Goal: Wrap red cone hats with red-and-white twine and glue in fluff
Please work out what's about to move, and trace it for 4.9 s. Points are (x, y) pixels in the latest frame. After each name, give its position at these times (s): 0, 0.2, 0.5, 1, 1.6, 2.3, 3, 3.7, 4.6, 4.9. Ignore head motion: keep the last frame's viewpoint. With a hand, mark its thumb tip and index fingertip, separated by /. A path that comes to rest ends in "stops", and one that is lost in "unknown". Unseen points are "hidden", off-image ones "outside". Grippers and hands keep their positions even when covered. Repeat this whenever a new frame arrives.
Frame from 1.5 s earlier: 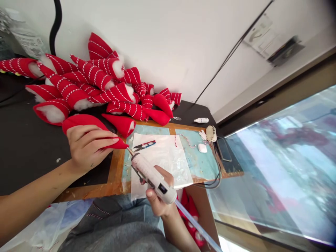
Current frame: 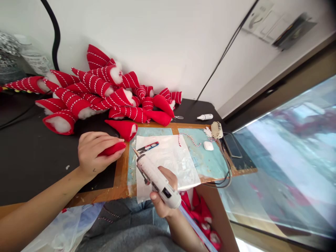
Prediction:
red fabric cone hat with white stuffing: (111, 149) (115, 151) (117, 150) (118, 150) (116, 151) (111, 215) (193, 219) hidden (151, 213) (150, 198)
white hot glue gun: hidden hidden (151, 178) (151, 177) (152, 170) (173, 151) stops
red-and-white twine: (109, 212) (109, 212) (109, 212) (109, 212) (109, 212) (113, 218) (117, 223) (110, 219) (132, 179) (135, 179)
left hand: (124, 144)/(121, 142) (125, 147)/(124, 145) (124, 148)/(125, 147) (124, 146)/(123, 148) (124, 145)/(123, 148) (94, 224)/(116, 192) (110, 227)/(113, 222) (95, 221)/(96, 217) (135, 178)/(134, 170) (133, 172)/(130, 171)

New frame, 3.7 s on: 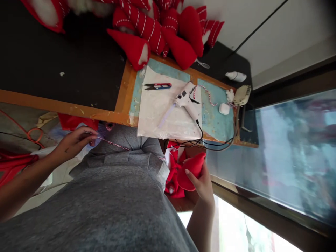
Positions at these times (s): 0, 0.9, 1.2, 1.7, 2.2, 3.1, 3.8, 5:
red fabric cone hat with white stuffing: hidden (152, 138) (151, 126) (148, 124) (149, 122) (149, 112) (149, 113) (152, 137)
red-and-white twine: (110, 142) (136, 101) (138, 107) (130, 101) (138, 101) (140, 99) (139, 115) (154, 101)
left hand: (96, 137)/(97, 136) (141, 90)/(138, 92) (137, 97)/(134, 97) (134, 86)/(129, 84) (141, 84)/(137, 83) (145, 80)/(140, 83) (148, 87)/(143, 87) (153, 98)/(144, 105)

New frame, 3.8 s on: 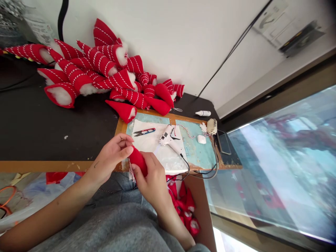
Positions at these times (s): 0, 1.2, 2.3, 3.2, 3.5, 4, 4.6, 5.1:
red fabric cone hat with white stuffing: (138, 162) (141, 185) (141, 173) (141, 171) (138, 171) (134, 160) (140, 181) (136, 171)
red-and-white twine: (130, 167) (141, 156) (134, 153) (137, 151) (134, 150) (126, 146) (129, 151) (127, 149)
left hand: (135, 148)/(132, 143) (139, 156)/(134, 159) (132, 149)/(129, 154) (139, 153)/(140, 147) (137, 153)/(139, 144) (136, 149)/(133, 147) (136, 153)/(142, 151) (131, 150)/(138, 150)
right hand: (134, 163)/(135, 154) (136, 168)/(147, 159) (140, 158)/(140, 151) (138, 159)/(136, 152) (135, 158)/(134, 151) (126, 164)/(144, 141) (141, 159)/(137, 150) (134, 161)/(134, 155)

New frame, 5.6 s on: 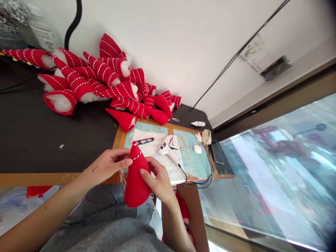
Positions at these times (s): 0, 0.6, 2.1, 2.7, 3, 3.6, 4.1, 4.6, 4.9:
red fabric cone hat with white stuffing: (137, 179) (139, 186) (141, 181) (135, 175) (138, 177) (136, 173) (143, 162) (139, 165) (135, 173)
left hand: (136, 160)/(139, 158) (139, 168)/(143, 164) (140, 165)/(142, 162) (137, 161)/(139, 161) (136, 166)/(139, 165) (137, 162)/(139, 161) (132, 157)/(125, 158) (132, 157)/(124, 159) (133, 162)/(134, 160)
right hand: (137, 170)/(137, 164) (137, 169)/(135, 169) (146, 165)/(137, 166) (137, 173)/(138, 160) (141, 171)/(136, 169) (143, 170)/(135, 165) (140, 168)/(149, 158) (140, 169)/(144, 159) (145, 168)/(133, 166)

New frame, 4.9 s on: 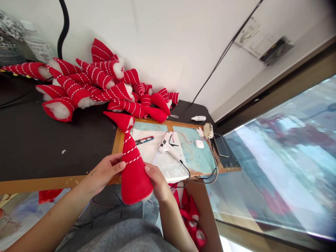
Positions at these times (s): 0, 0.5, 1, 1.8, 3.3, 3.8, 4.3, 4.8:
red fabric cone hat with white stuffing: (134, 172) (133, 168) (139, 169) (132, 160) (126, 167) (129, 158) (127, 154) (123, 153)
red-and-white twine: (129, 162) (130, 163) (129, 165) (115, 159) (121, 166) (122, 162) (123, 157) (120, 155)
left hand: (130, 160)/(133, 160) (132, 162)/(136, 160) (131, 163)/(133, 161) (111, 160)/(107, 165) (118, 169)/(127, 166) (122, 165)/(129, 161) (124, 160)/(129, 157) (124, 158)/(126, 155)
right hand: (143, 166)/(132, 166) (139, 167)/(135, 163) (144, 162)/(137, 165) (130, 169)/(141, 155) (140, 159)/(129, 166) (138, 162)/(129, 159) (127, 170)/(138, 152) (131, 166)/(140, 143)

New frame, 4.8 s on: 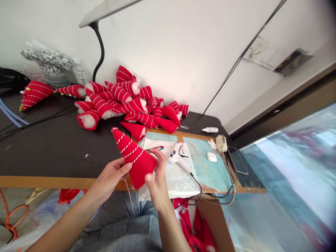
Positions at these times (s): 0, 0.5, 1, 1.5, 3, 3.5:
red fabric cone hat with white stuffing: (136, 159) (133, 162) (139, 156) (139, 156) (138, 151) (138, 150)
left hand: (137, 164)/(138, 162) (132, 167)/(136, 166) (132, 163)/(139, 162) (132, 162)/(140, 159) (130, 158)/(127, 155) (140, 158)/(132, 155)
right hand: (142, 171)/(151, 151) (152, 161)/(148, 156) (141, 166)/(149, 157) (146, 164)/(156, 152) (147, 157)/(151, 154) (141, 161)/(145, 153)

